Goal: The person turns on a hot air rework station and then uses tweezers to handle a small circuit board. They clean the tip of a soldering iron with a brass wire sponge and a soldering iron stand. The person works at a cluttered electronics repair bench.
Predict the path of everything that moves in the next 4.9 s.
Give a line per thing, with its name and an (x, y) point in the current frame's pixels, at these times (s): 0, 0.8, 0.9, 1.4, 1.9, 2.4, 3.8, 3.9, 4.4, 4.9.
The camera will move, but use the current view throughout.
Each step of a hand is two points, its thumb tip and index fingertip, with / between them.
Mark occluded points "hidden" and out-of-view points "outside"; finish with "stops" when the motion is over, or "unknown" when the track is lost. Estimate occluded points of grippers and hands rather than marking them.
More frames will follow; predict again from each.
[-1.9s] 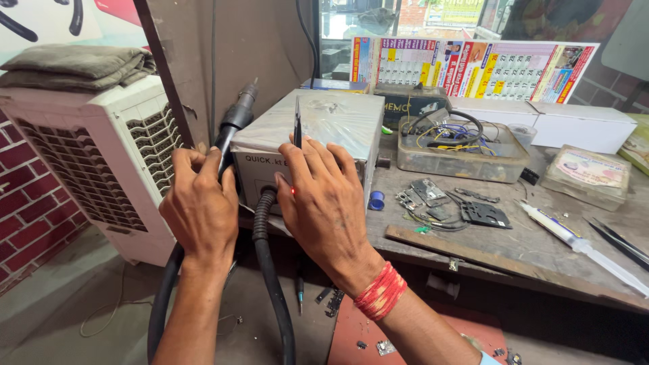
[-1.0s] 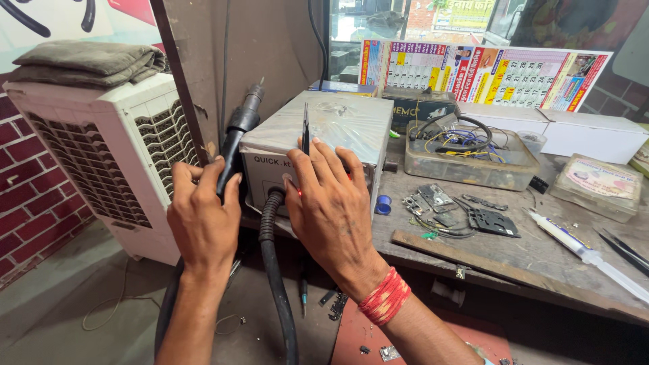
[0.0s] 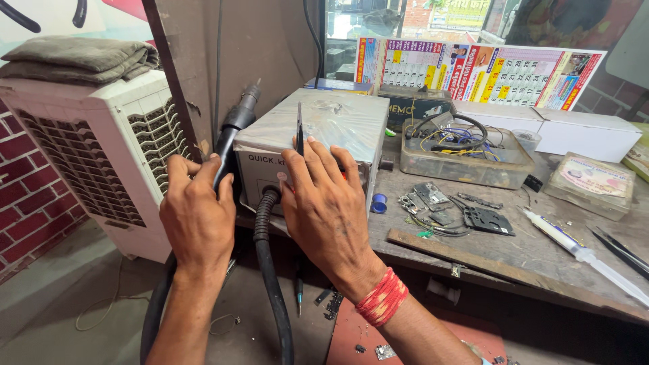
long silver tweezers: (299, 137) (301, 138) (301, 138) (334, 129) (367, 140) (368, 144) (369, 144) (369, 145) (370, 140) (447, 191)
left hand: (232, 178)/(217, 160) (231, 184)/(216, 159) (231, 184)/(215, 159) (238, 190)/(221, 156) (311, 208)/(299, 170) (349, 226)/(340, 198) (357, 224)/(351, 191) (356, 223)/(352, 191) (363, 224)/(358, 189) (407, 253)/(401, 220)
right hand: (284, 182)/(289, 150) (281, 191)/(288, 152) (282, 191)/(289, 152) (330, 179)/(319, 140) (347, 191)/(349, 148) (350, 184)/(352, 153) (353, 186)/(355, 153) (352, 186)/(355, 154) (364, 183)/(357, 145) (416, 225)/(426, 171)

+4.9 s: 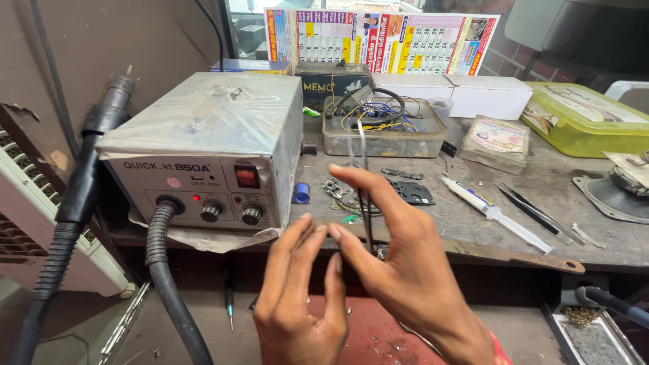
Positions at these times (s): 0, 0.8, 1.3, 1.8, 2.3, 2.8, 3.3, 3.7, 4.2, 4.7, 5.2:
long silver tweezers: (363, 188) (459, 253) (446, 245) (444, 242) (444, 242) (446, 239) (445, 236) (452, 238) (459, 247) (458, 250) (455, 251)
small black circuit board: (382, 251) (382, 251) (385, 252) (383, 252) (382, 250) (383, 251) (379, 257) (393, 252) (405, 256) stops
left hand: (333, 259)/(320, 225) (385, 282)/(367, 252) (393, 264)/(374, 244) (387, 260)/(379, 245) (395, 264)/(375, 245) (386, 260)/(373, 247) (376, 270)/(368, 257) (390, 263)/(383, 248) (405, 270)/(395, 240) (404, 269)/(364, 204) (399, 268)/(357, 206)
right hand: (335, 230)/(338, 167) (430, 264)/(434, 239) (419, 255)/(428, 229) (418, 252)/(427, 231) (417, 249)/(426, 228) (417, 249)/(426, 225) (418, 248)/(427, 226) (423, 250)/(431, 220) (426, 252)/(425, 236) (422, 257)/(423, 238) (421, 263)/(425, 243)

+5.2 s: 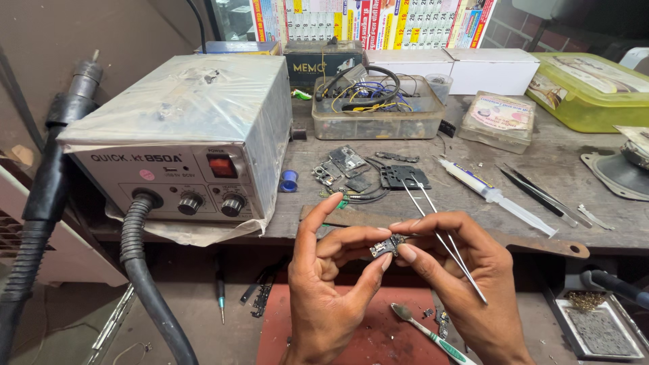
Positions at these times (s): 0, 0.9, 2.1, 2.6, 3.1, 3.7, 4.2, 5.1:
long silver tweezers: (444, 239) (433, 249) (431, 257) (433, 263) (433, 269) stops
small black circuit board: (386, 246) (383, 245) (383, 248) (387, 258) (390, 267) stops
left hand: (384, 260)/(339, 194) (381, 258)/(343, 201) (376, 259)/(370, 222) (379, 282)/(378, 231) (382, 292)/(384, 239) (378, 283)/(383, 238) (376, 286)/(380, 241) (373, 283)/(373, 244)
right hand: (408, 253)/(412, 231) (406, 250)/(401, 241) (397, 270)/(399, 241) (396, 290)/(406, 256) (395, 297)/(408, 262) (391, 292)/(402, 259) (392, 291)/(404, 263) (393, 290)/(404, 264)

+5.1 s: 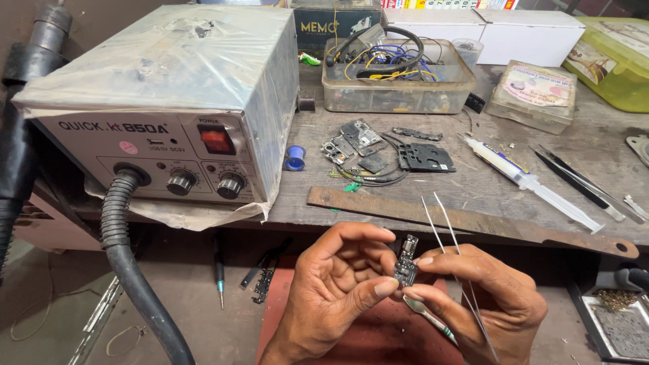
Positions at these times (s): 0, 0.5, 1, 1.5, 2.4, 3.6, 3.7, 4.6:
long silver tweezers: (459, 272) (462, 265) (456, 267) (450, 272) (445, 277) stops
left hand: (391, 283)/(391, 236) (352, 252)/(361, 256) (386, 267)/(390, 254) (390, 277)/(389, 252) (387, 273)/(386, 253) (381, 272)/(383, 258) (380, 272)/(384, 258) (384, 275)/(384, 260)
right hand: (412, 288)/(427, 259) (412, 282)/(432, 255) (405, 282)/(427, 255) (402, 283)/(422, 257) (392, 282)/(420, 260) (389, 284)/(421, 268) (389, 283)/(421, 269) (387, 287)/(424, 275)

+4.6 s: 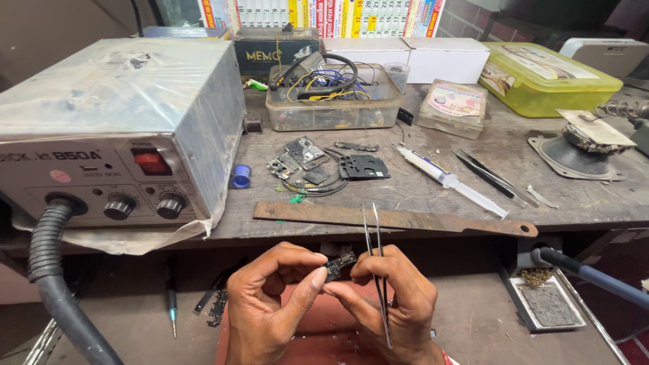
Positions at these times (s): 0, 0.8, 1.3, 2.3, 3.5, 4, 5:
long silver tweezers: (378, 272) (373, 277) (370, 276) (372, 273) (373, 272) (397, 272) (422, 277)
small black circuit board: (340, 266) (342, 270) (341, 271) (344, 270) (319, 253) (313, 246) (318, 250)
left hand: (323, 275)/(322, 261) (321, 278)/(324, 267) (322, 276)/(325, 266) (322, 274)/(325, 263) (313, 263)/(306, 246) (304, 257)/(299, 240) (311, 269)/(309, 257)
right hand: (327, 286)/(358, 270) (328, 290)/(355, 273) (324, 290)/(350, 273) (327, 285)/(354, 264) (330, 276)/(352, 265) (378, 259)/(384, 238) (395, 266)/(397, 254)

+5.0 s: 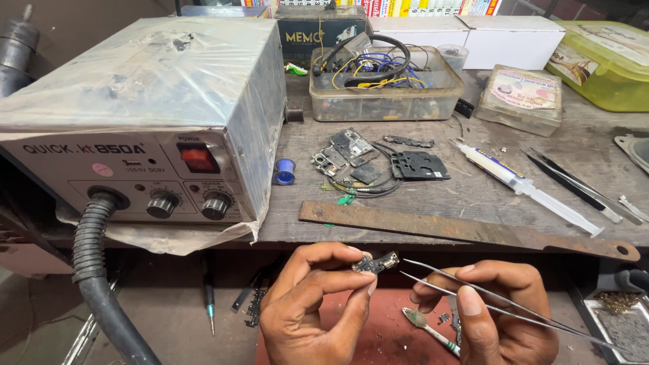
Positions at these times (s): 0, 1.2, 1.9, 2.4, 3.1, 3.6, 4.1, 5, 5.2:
long silver tweezers: (502, 304) (501, 320) (503, 325) (503, 328) (503, 329) (500, 330) (501, 328) (519, 317) (521, 314)
small black circuit board: (377, 264) (380, 273) (384, 280) (386, 281) (393, 284) stops
left hand: (367, 284)/(368, 273) (378, 297)/(375, 285) (376, 300)/(373, 289) (375, 300)/(372, 291) (385, 303)/(377, 293) (386, 304)/(377, 292) (385, 304)/(375, 290) (380, 301)/(370, 291) (380, 302)/(370, 292)
right hand: (467, 288)/(468, 273) (469, 294)/(471, 292) (474, 305)/(480, 299) (480, 309)/(483, 300) (474, 314)/(480, 298) (473, 315)/(479, 300) (474, 312)/(476, 301) (485, 304)/(483, 290) (488, 304)/(480, 290)

